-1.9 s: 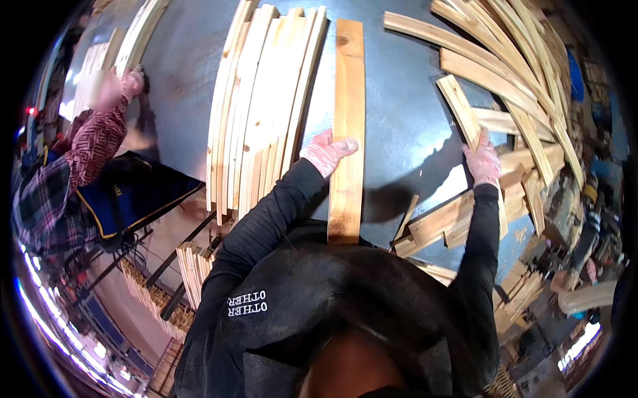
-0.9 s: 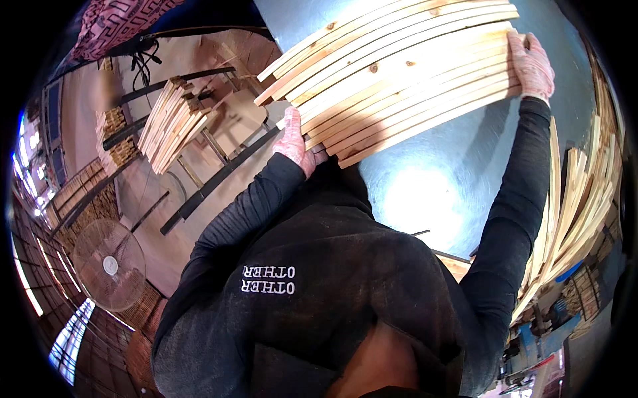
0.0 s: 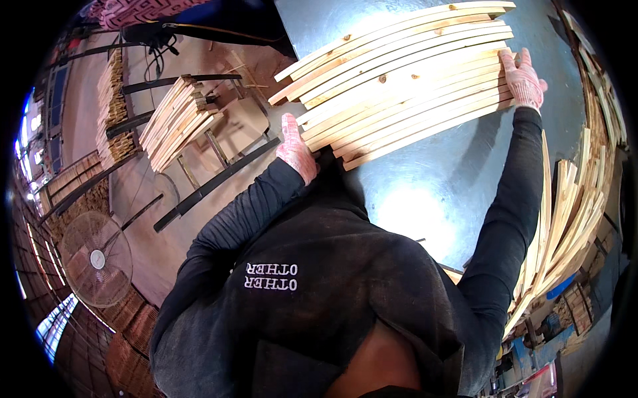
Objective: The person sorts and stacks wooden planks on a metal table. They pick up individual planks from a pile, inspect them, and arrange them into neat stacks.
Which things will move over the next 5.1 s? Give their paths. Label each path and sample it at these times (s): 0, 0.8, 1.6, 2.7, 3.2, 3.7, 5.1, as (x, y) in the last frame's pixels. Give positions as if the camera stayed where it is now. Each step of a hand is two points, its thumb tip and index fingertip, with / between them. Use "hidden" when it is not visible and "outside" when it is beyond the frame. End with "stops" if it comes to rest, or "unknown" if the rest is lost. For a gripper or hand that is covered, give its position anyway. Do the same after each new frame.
stack of pale wooden planks: (399, 88) outside outside outside outside hidden hidden
pale streaked wooden plank: hidden (530, 113) (421, 53) (394, 30) stops
tan wooden plank: hidden hidden (550, 149) (476, 93) (480, 123) (468, 110) (459, 121)
light wooden plank: hidden hidden hidden (554, 121) (488, 92) (500, 85) (468, 91)
smooth wooden plank: hidden hidden hidden hidden (556, 225) (548, 202) (573, 176)
left hand: (284, 113)/(313, 126) (501, 205)/(502, 128) (350, 90)/(353, 69) (457, 130)/(452, 123) (461, 143)/(459, 140) (443, 133)/(438, 112) (437, 151)/(431, 111)
right hand: (502, 52)/(523, 50) (464, 216)/(478, 213) (537, 203)/(564, 207) (546, 154)/(560, 159) (496, 178)/(517, 174) (485, 167)/(488, 155) (483, 144)/(480, 129)

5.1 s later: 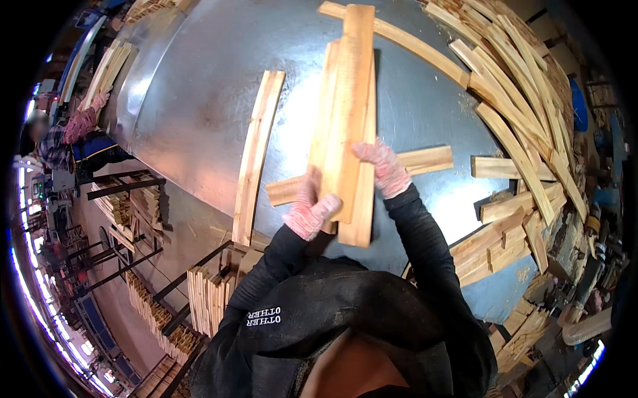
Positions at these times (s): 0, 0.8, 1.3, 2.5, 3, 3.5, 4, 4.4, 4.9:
smooth wooden plank: (350, 109) (187, 17) outside hidden hidden hidden hidden hidden hidden
yellowish wooden plank: (409, 42) (380, 36) (380, 81) (180, 41) (188, 5) stops
reddish knotted wooden plank: hidden (412, 39) (408, 127) (408, 133) (351, 102) (303, 108) (301, 116) stops
golden wooden plank: hidden hidden hidden (409, 25) (409, 25) (367, 59) (302, 61) (243, 73) (254, 83)
wooden plank with black writing: hidden hidden hidden (389, 24) (389, 24) (389, 24) (368, 24) (350, 25) (352, 43)
left hand: (329, 195)/(311, 173) (172, 64)/(169, 67) (373, 167)/(384, 152) (172, 91)/(162, 93) (343, 148)/(351, 131) (294, 133)/(293, 126) (339, 143)/(341, 141) (260, 138)/(289, 137) (229, 147)/(258, 139)
right hand: (357, 149)/(349, 142) (429, 82)/(440, 52) (402, 123)/(401, 115) (401, 158)/(416, 140) (400, 90)/(411, 74) (378, 86)/(384, 65) (361, 42)/(332, 49) (335, 59)/(365, 45) (369, 79)/(393, 62)

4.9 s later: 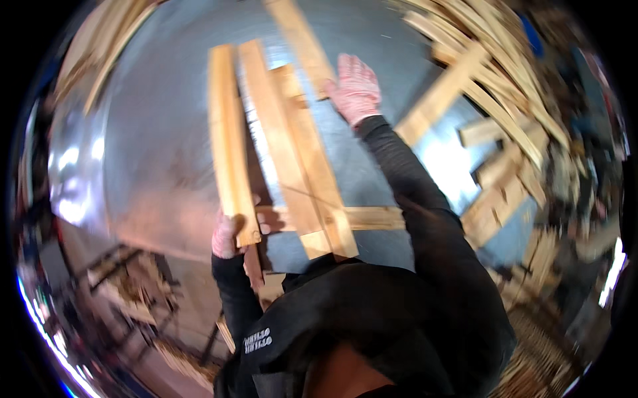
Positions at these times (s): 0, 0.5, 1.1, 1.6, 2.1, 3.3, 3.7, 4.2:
golden wooden plank: (231, 144) (269, 119) (264, 173) (175, 144) (107, 87) hidden hidden hidden
wooden plank with small knot: (442, 95) (436, 117) (279, 144) (179, 138) (117, 82) hidden hidden hidden
wooden plank with black writing: (302, 45) (302, 39) (302, 39) (302, 39) (296, 22) (306, 126) (252, 181) (242, 169)
light wooden plank: hidden hidden hidden hidden hidden (289, 52) (289, 52) (299, 63)
left hand: (225, 214)/(247, 189) (297, 191)/(253, 167) (295, 200)/(289, 181) (245, 239)/(232, 223) (123, 141)/(113, 144) (292, 190)/(244, 184) (265, 197)/(249, 185) (244, 197)/(212, 189)
right hand: (338, 82)/(357, 57) (433, 139)/(423, 111) (279, 176)/(294, 139) (195, 169)/(201, 142) (298, 84)/(309, 71) (329, 144)/(306, 141) (294, 118)/(278, 87) (299, 87)/(283, 56)

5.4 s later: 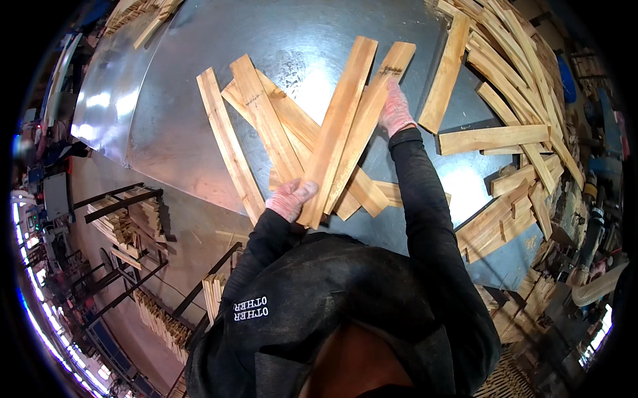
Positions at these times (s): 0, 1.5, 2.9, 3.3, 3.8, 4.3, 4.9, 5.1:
tan wooden plank: (314, 137) (314, 137) (305, 141) (349, 123) (302, 87) (192, 44) (192, 16) (192, 16)
reddish knotted wooden plank: hidden hidden hidden (276, 147) (283, 138) (289, 130) (293, 128) (288, 131)
wooden plank with black writing: (267, 127) (267, 127) (226, 139) (265, 137) hidden hidden hidden hidden
light wooden plank: (339, 129) outside hidden hidden hidden hidden hidden hidden
marked wooden plank: (364, 124) outside hidden hidden hidden hidden hidden hidden
wooden plank with large knot: hidden hidden hidden hidden (420, 34) (371, 9) (389, 29) (405, 63)
left hand: (312, 184)/(310, 182) (178, 20)/(166, 22) (257, 196)/(252, 183) (284, 179)/(280, 170) (328, 176)/(327, 163) (201, 91)/(197, 91) (307, 105)/(277, 76) (307, 146)/(275, 116)
right hand: (390, 75)/(376, 77) (316, 86)/(324, 75) (330, 189)/(341, 154) (381, 149)/(347, 150) (315, 140)/(333, 106) (381, 50)/(403, 33) (392, 75)/(414, 64) (410, 106)/(412, 104)

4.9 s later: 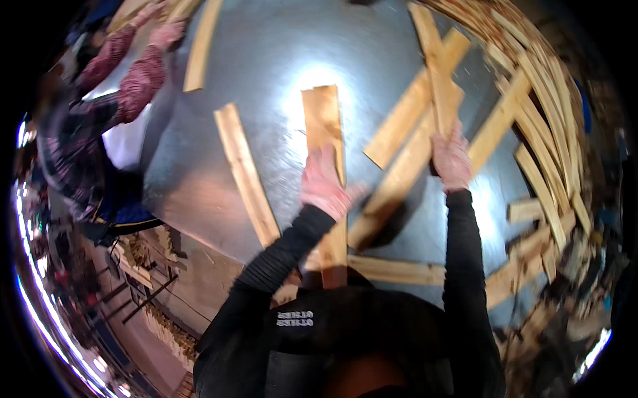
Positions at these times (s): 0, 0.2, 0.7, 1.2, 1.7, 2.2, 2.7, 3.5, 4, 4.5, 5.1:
reddish knotted wooden plank: (327, 184) (319, 183) (325, 176) (284, 169) hidden hidden hidden hidden hidden hidden hidden
wooden plank with black writing: hidden hidden hidden hidden (287, 173) (287, 173) (287, 173) (287, 173) (290, 172) (309, 172) (292, 141)
wooden plank with large knot: (439, 80) (452, 123) (339, 181) (299, 173) (329, 158) (329, 158) (329, 158) (324, 158) (301, 168) (317, 170) (300, 142)
pale wooden plank: (404, 169) (404, 169) (404, 169) (434, 193) (458, 192) (425, 165) (380, 166) (382, 169) (372, 180) (335, 175) (318, 142)
golden wooden plank: (411, 104) (411, 104) (411, 104) (411, 104) (411, 104) (410, 137) (364, 145) (374, 172) (363, 183) (328, 176) (314, 148)
yellowish wooden plank: (498, 119) (498, 119) (498, 119) (498, 119) (498, 119) (498, 119) (461, 107) (388, 147) (380, 160) (348, 171) (339, 145)
tan wooden plank: hidden hidden hidden hidden hidden hidden hidden (471, 161) (471, 161) (471, 161) (452, 172)
left hand: (350, 173)/(315, 135) (345, 212)/(312, 179) (343, 184)/(331, 172) (302, 184)/(273, 166) (376, 161)/(360, 121) (383, 217)/(383, 196) (361, 234)/(359, 216) (340, 223)/(319, 194) (307, 206)/(276, 197) (343, 201)/(287, 170) (317, 178)/(273, 140)
right hand: (437, 136)/(459, 124) (451, 174)/(451, 165) (360, 222)/(382, 195) (434, 192)/(433, 168) (468, 181)/(433, 164) (421, 154)/(430, 142) (417, 143)/(454, 134) (378, 206)/(405, 181) (362, 215)/(400, 181) (378, 150)/(399, 142) (372, 200)/(395, 178)

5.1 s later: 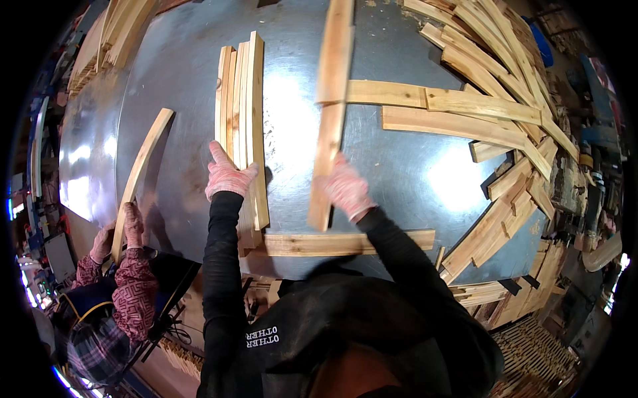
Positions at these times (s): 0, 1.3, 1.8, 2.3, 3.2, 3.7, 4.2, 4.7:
wooden plank with dark grain: (334, 244) (334, 244) (334, 244) (334, 244) (392, 218) (281, 189) (250, 189) (238, 192)
wooden plank with black writing: (227, 139) (218, 157) hidden hidden hidden hidden hidden hidden
wooden plank with large knot: (237, 139) (229, 156) hidden hidden hidden hidden hidden hidden
pale wooden plank: (249, 134) (235, 153) hidden hidden hidden hidden hidden hidden
golden wooden plank: (243, 139) (226, 157) hidden hidden hidden hidden hidden hidden
yellowish wooden plank: (257, 129) (164, 178) hidden hidden hidden hidden hidden hidden
tan wooden plank: (332, 109) (149, 186) hidden hidden hidden hidden hidden hidden
reddish wooden plank: hidden (305, 140) (225, 141) hidden hidden hidden hidden hidden
yellow knotted wooden plank: hidden (328, 69) (323, 65) (308, 117) (286, 204) (272, 193) (256, 186) (244, 190)
yellow wooden plank: hidden hidden hidden hidden (398, 88) (398, 88) (274, 60) (242, 183)
left hand: (257, 167)/(211, 143) (242, 188)/(230, 164) (234, 180)/(220, 170) (311, 169)/(290, 158) (292, 213)/(291, 202) (299, 218)/(289, 211) (282, 257)/(242, 250) (257, 192)/(256, 163)
right hand: (315, 177)/(336, 151) (298, 139)/(314, 140) (282, 108)/(267, 90) (304, 226)/(303, 214) (396, 218)/(378, 222) (362, 67)/(358, 28) (324, 35)/(312, 13) (360, 86)/(362, 95)

